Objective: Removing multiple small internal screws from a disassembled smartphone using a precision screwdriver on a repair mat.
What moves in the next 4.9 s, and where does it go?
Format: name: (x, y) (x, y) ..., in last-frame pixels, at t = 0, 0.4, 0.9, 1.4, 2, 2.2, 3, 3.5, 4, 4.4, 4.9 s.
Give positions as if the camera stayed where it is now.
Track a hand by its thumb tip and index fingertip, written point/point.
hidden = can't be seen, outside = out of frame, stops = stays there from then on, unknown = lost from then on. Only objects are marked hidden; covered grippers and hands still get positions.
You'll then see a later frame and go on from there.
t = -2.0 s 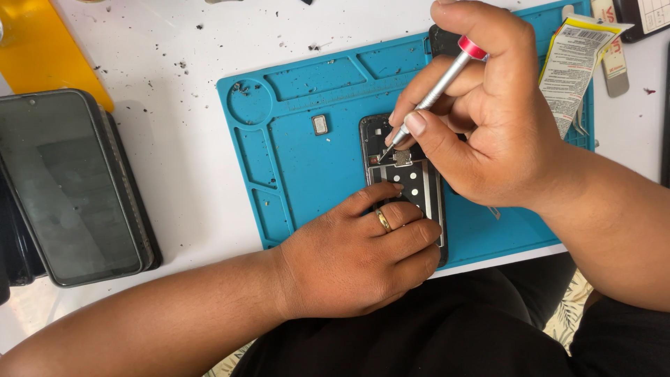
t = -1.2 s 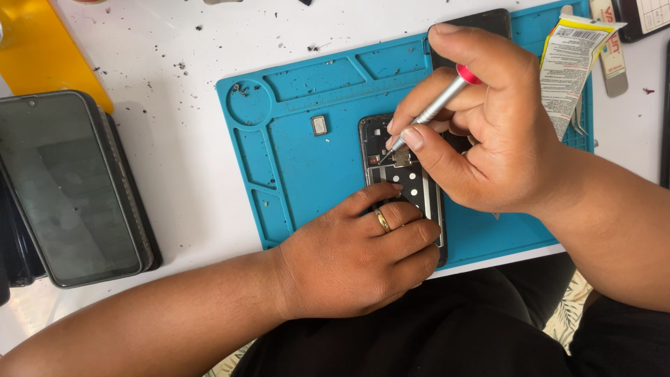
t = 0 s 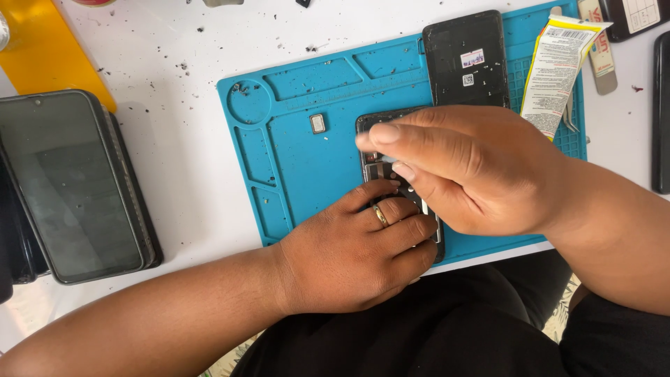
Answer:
silver precision screwdriver with red cap: (392, 159) (403, 158) (417, 157) (430, 156) (433, 134) (571, 19) (568, 3) (566, 5) (525, 26) (497, 13) (483, 9)
left hand: (427, 255)/(430, 245) (429, 258)/(430, 245) (428, 257)/(430, 246) (430, 259)/(430, 245) (428, 258)/(430, 246) (433, 256)/(430, 245) (428, 259)/(429, 243) (426, 263)/(428, 244) (423, 229)/(422, 212) (413, 215)/(412, 199) (413, 220)/(409, 208)
right hand: (402, 162)/(393, 136) (393, 161)/(385, 161) (403, 168)/(383, 153) (397, 168)/(384, 171) (413, 159)/(428, 80) (553, 24)/(519, 29) (557, 8)/(542, 8) (552, 5)/(539, 16) (527, 2)/(527, 17) outside/(468, 19) (429, 28)/(436, 26)

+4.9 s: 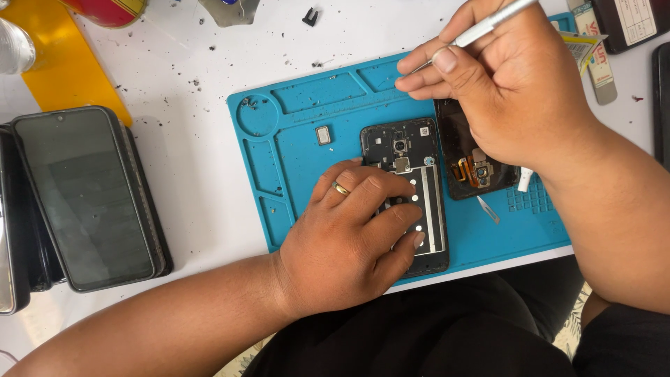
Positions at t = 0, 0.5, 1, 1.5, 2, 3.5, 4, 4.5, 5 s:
silver precision screwdriver with red cap: (482, 28) (537, 15) (561, 16) (553, 27) (455, 74) (406, 116) (407, 114) (402, 120) (409, 110)
left hand: (418, 228)/(414, 217) (420, 231)/(416, 216) (420, 230)/(416, 213) (419, 229)/(416, 216) (422, 240)/(418, 233) (423, 242)/(418, 236) (422, 241)/(418, 236) (425, 248)/(423, 238) (435, 276)/(438, 267)
right hand: (431, 46)/(437, 44) outside/(541, 2) (541, 6)/(551, 7) (539, 7)/(546, 15) (423, 85)/outside (405, 130)/(388, 71) (387, 131)/(388, 74) (380, 132)/(380, 86) (377, 128)/(393, 75)

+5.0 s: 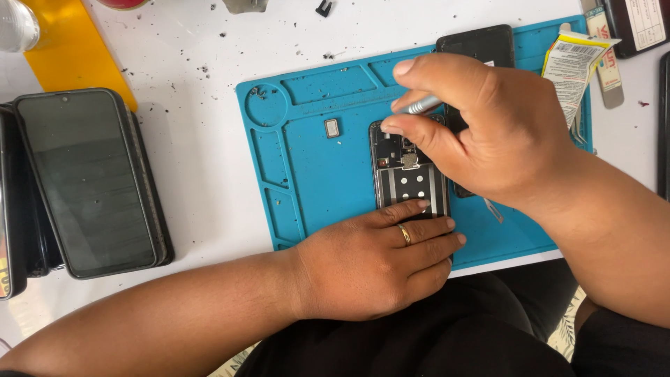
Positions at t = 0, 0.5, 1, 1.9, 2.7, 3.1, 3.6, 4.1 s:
silver precision screwdriver with red cap: (423, 105) (421, 104) (517, 34) (595, 29) (505, 271) (498, 250) (462, 249) (594, 279)
opened smartphone with exposed internals: (410, 196) (410, 196) (410, 196) (410, 196) (413, 193) (408, 194) (408, 191) (491, 295)
left hand: (441, 273)/(443, 264) (440, 272)/(443, 264) (437, 269)/(442, 262) (428, 270)/(436, 242) (430, 280)/(424, 222) (451, 294)/(417, 217) (455, 323)/(411, 221) (432, 266)/(454, 224)
right hand: (389, 122)/(408, 68) (410, 120)/(407, 53) (501, 35)/outside (568, 36)/(545, 81) (485, 280)/(448, 230) (464, 262)/(439, 243) (428, 259)/(446, 271) (574, 300)/(562, 316)

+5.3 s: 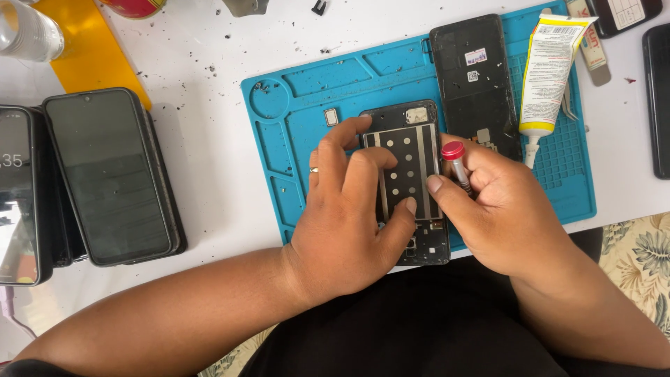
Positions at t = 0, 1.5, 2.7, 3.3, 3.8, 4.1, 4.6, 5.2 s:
silver precision screwdriver with red cap: (463, 178) (634, 86) (599, 76) (557, 86) (497, 79) (487, 78) (482, 79) (483, 82)
left hand: (404, 203)/(387, 164) (423, 211)/(412, 152) (420, 212)/(415, 149) (421, 211)/(417, 145) (425, 210)/(417, 141) (438, 220)/(417, 140) (434, 217)/(417, 143) (437, 214)/(416, 141)
right hand: (433, 179)/(412, 145) (665, 71)/(641, 49) (586, 62)/(650, 33) (543, 70)/(525, 90) (478, 76)/(574, 2) (470, 74)/outside (461, 78)/(536, 3) (462, 85)/(539, 7)

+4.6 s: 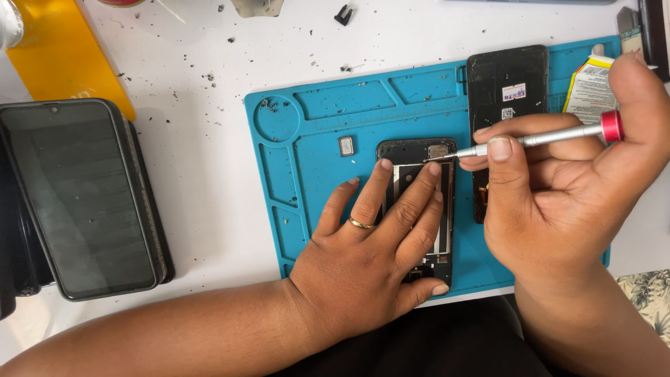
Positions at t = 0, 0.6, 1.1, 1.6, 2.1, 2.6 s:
silver precision screwdriver with red cap: (530, 141) (533, 149) (532, 151) (527, 165) (491, 181) (497, 168)
right hand: (503, 132)/(617, 73) (503, 141)/(626, 85) (503, 143)/(620, 86) (501, 162)/(610, 108) (463, 185)/(537, 143) (476, 172)/(537, 119)

